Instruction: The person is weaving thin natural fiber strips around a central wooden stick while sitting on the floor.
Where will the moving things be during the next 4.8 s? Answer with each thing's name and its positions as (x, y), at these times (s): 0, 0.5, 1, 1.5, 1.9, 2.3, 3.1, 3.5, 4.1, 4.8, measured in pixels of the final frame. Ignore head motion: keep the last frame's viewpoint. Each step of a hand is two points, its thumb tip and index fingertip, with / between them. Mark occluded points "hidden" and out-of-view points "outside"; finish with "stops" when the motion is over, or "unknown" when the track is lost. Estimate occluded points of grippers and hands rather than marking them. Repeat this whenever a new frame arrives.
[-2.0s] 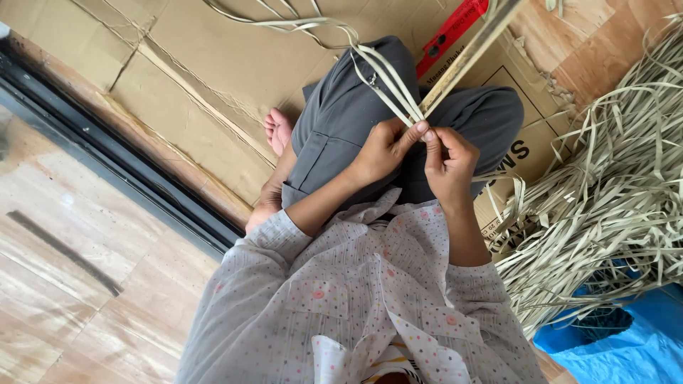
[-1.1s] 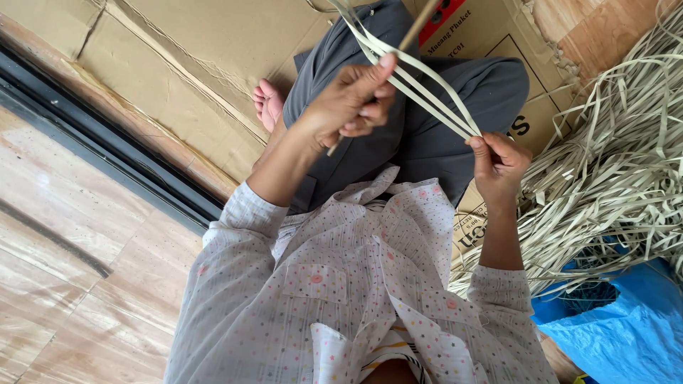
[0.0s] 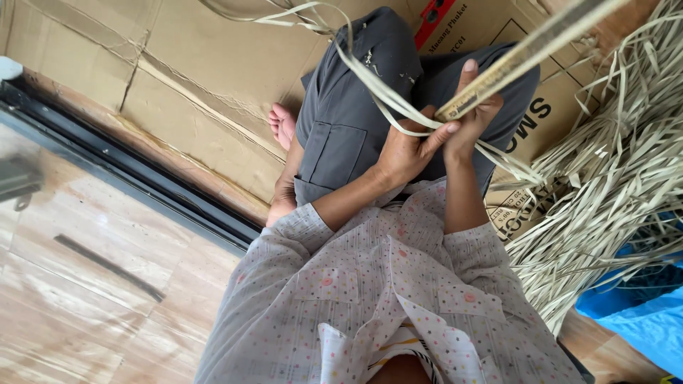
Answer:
flat bamboo stick: (507, 68) (522, 77) (464, 46) (476, 11) (490, 5) (494, 13) outside (465, 5) (472, 20) outside
bunch of thin pale fiber strips: (397, 107) (410, 108) (410, 93) (385, 87) (375, 96) (376, 100) (362, 58) (380, 88) (381, 95) (395, 73)
left hand: (455, 128)/(442, 136) (461, 132)/(452, 143) (461, 138)/(442, 107) (439, 93)/(443, 95) (442, 97)/(435, 123) (435, 110)/(427, 150) (356, 60)/(373, 89) (435, 91)/(427, 104) (435, 98)/(423, 130) (351, 43)/(352, 95)
right hand: (472, 67)/(458, 103) (504, 31)/(490, 72) (516, 26)/(501, 68) (457, 43)/(448, 77) (468, 23)/(468, 79) (485, 18)/(491, 73) (478, 21)/(461, 77) (461, 54)/(447, 104) (444, 61)/(431, 107) (531, 49)/(505, 102)

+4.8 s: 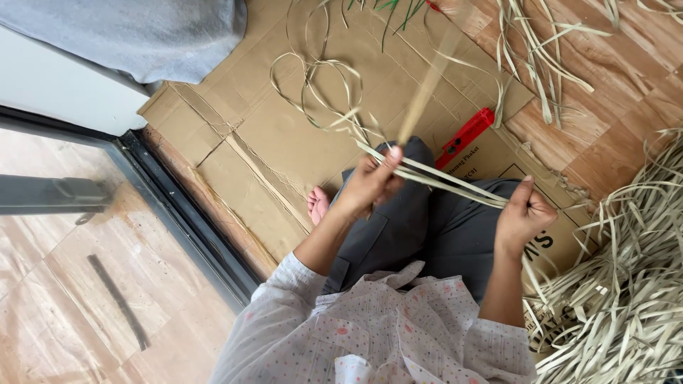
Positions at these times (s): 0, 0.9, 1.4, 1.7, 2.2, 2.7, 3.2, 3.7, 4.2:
flat bamboo stick: (416, 110) (481, 146) (501, 147) (487, 160) (459, 157) (439, 153) (392, 135) (452, 164) (473, 165)
bunch of thin pale fiber strips: (425, 174) (411, 191) (416, 179) (424, 188) (450, 196) (441, 190) (429, 174) (435, 192) (429, 190)
left hand: (397, 146)/(391, 180) (456, 203)/(448, 208) (458, 202)/(450, 205) (460, 204)/(447, 214) (439, 180)/(431, 212) (418, 168)/(409, 194) (375, 142)/(372, 168) (457, 216)/(445, 214) (449, 196)/(437, 227)
right hand: (532, 179)/(513, 214) (468, 173)/(450, 203) (489, 175)/(470, 196) (480, 175)/(459, 193) (486, 181)/(476, 208) (542, 205)/(533, 235) (548, 218)/(538, 243) (483, 183)/(470, 206) (468, 181)/(455, 203)

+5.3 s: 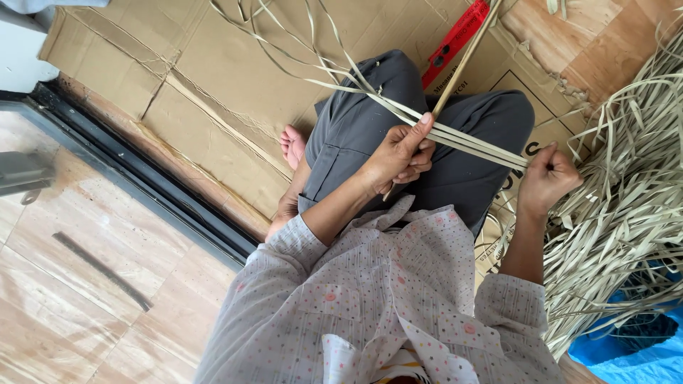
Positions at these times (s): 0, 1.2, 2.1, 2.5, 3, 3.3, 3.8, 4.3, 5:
flat bamboo stick: (454, 79) (499, 102) (443, 82) (447, 72) (491, 80) (489, 90) (438, 69) (485, 88) (480, 92)
bunch of thin pale fiber strips: (443, 132) (434, 132) (451, 131) (450, 130) (435, 113) (438, 121) (452, 120) (441, 118) (462, 134)
left hand: (427, 116)/(415, 152) (463, 141)/(450, 168) (427, 103)/(408, 139) (425, 107)/(411, 137) (465, 128)/(446, 143) (466, 130)/(445, 159) (422, 100)/(404, 135) (468, 134)/(459, 149) (453, 129)/(440, 162)
right hand: (555, 145)/(535, 169) (497, 128)/(483, 165) (565, 164)/(546, 188) (544, 156)/(551, 165) (485, 103)/(458, 133) (484, 99)/(467, 136) (527, 110)/(507, 143) (483, 106)/(463, 130) (499, 103)/(485, 138)

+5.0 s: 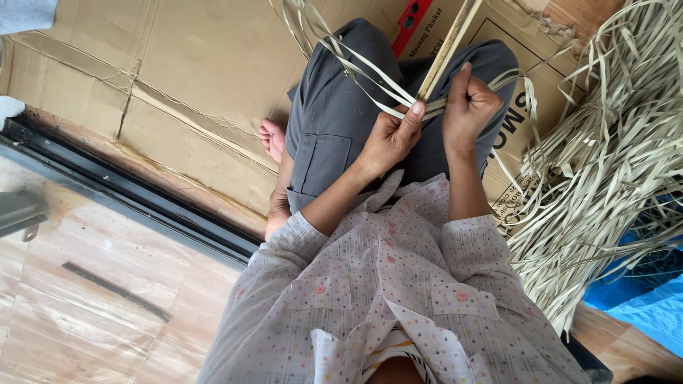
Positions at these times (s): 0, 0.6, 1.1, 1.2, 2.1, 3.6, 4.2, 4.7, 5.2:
flat bamboo stick: (441, 62) (458, 53) (472, 66) (469, 66) (385, 51) (438, 58) (420, 60) (391, 57) (432, 54)
bunch of thin pale fiber strips: (432, 108) (412, 88) (419, 98) (420, 99) (419, 100) (394, 101) (438, 103) (444, 98) (413, 93)
left hand: (418, 106)/(413, 141) (443, 107)/(428, 117) (440, 117)/(429, 147) (436, 115)/(427, 150) (368, 80)/(369, 120) (421, 103)/(419, 134) (403, 101)/(396, 140) (377, 94)/(374, 131) (432, 112)/(429, 107)
right hand: (468, 67)/(459, 107) (456, 75)/(438, 115) (475, 67)/(459, 111) (483, 68)/(464, 110) (495, 76)/(477, 114) (450, 73)/(450, 109) (490, 64)/(487, 103) (530, 61)/(520, 97) (459, 67)/(457, 106)

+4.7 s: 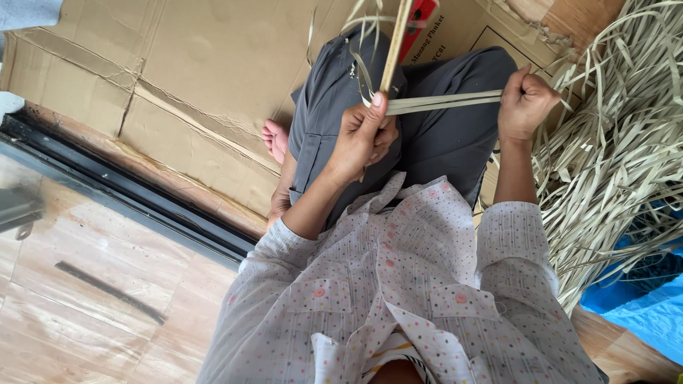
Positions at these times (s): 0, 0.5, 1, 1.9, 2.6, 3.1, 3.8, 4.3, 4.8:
flat bamboo stick: (392, 60) (432, 58) (469, 61) (387, 48) (427, 93) (469, 58) (468, 63) (441, 58) (411, 59)
bunch of thin pale fiber strips: (443, 101) (412, 96) (411, 101) (455, 105) (456, 68) (426, 93) (449, 119) (453, 122) (461, 119)
left hand: (378, 95)/(374, 132) (432, 115)/(428, 110) (448, 115)/(436, 144) (370, 88)/(368, 126) (417, 136)/(411, 142) (450, 110)/(435, 132) (435, 109)/(426, 147) (414, 94)/(406, 128) (391, 87)/(379, 123)
right hand: (528, 67)/(518, 102) (458, 71)/(456, 109) (474, 63)/(464, 108) (557, 91)/(548, 112) (514, 62)/(496, 100) (481, 74)/(455, 120) (472, 89)/(468, 127) (502, 114)/(500, 150) (551, 124)/(537, 148)

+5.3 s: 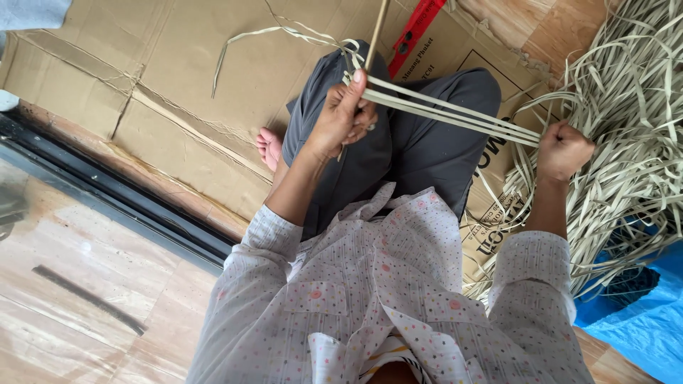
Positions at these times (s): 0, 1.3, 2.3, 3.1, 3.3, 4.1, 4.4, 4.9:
flat bamboo stick: (370, 55) (471, 65) (461, 64) (469, 81) (456, 84) (250, 32) (162, 25) (481, 84)
bunch of thin pale fiber strips: (459, 115) (423, 110) (418, 108) (454, 126) (457, 124) (464, 98) (486, 79) (468, 92)
left hand: (355, 72)/(352, 111) (443, 118)/(427, 132) (441, 111)/(429, 140) (437, 129)/(430, 156) (431, 125)/(423, 152) (270, 47)/(257, 33) (177, 44)/(168, 31) (432, 130)/(444, 133)
right hand: (568, 122)/(552, 141) (451, 87)/(439, 120) (445, 85)/(440, 125) (489, 87)/(479, 121) (495, 87)/(486, 122) (601, 108)/(571, 143) (606, 105)/(584, 135) (527, 90)/(498, 121)

